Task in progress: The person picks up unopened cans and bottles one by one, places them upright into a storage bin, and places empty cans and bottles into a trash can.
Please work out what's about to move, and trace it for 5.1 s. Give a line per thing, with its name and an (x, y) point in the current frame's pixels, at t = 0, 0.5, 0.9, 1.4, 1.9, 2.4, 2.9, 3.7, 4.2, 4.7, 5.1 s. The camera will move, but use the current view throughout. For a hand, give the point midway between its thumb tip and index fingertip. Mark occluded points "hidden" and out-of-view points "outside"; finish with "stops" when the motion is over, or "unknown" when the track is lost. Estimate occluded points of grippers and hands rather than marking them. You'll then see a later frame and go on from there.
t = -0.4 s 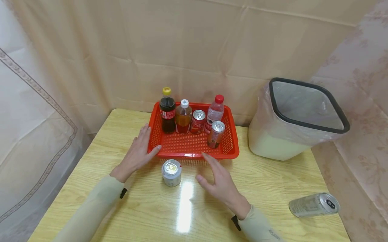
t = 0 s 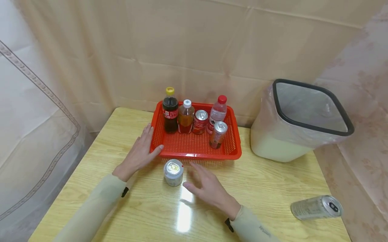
short silver can: (173, 173) (174, 172) (174, 172) (180, 174) (197, 165) (205, 138) (200, 132) (199, 135) stops
right hand: (188, 171) (175, 171) (172, 170) (177, 173) (194, 162) (203, 135) (199, 129) (199, 131) (200, 129) (198, 128) (208, 131)

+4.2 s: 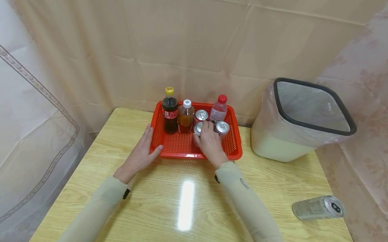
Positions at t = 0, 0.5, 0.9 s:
right hand: (200, 129) (198, 128) (208, 131)

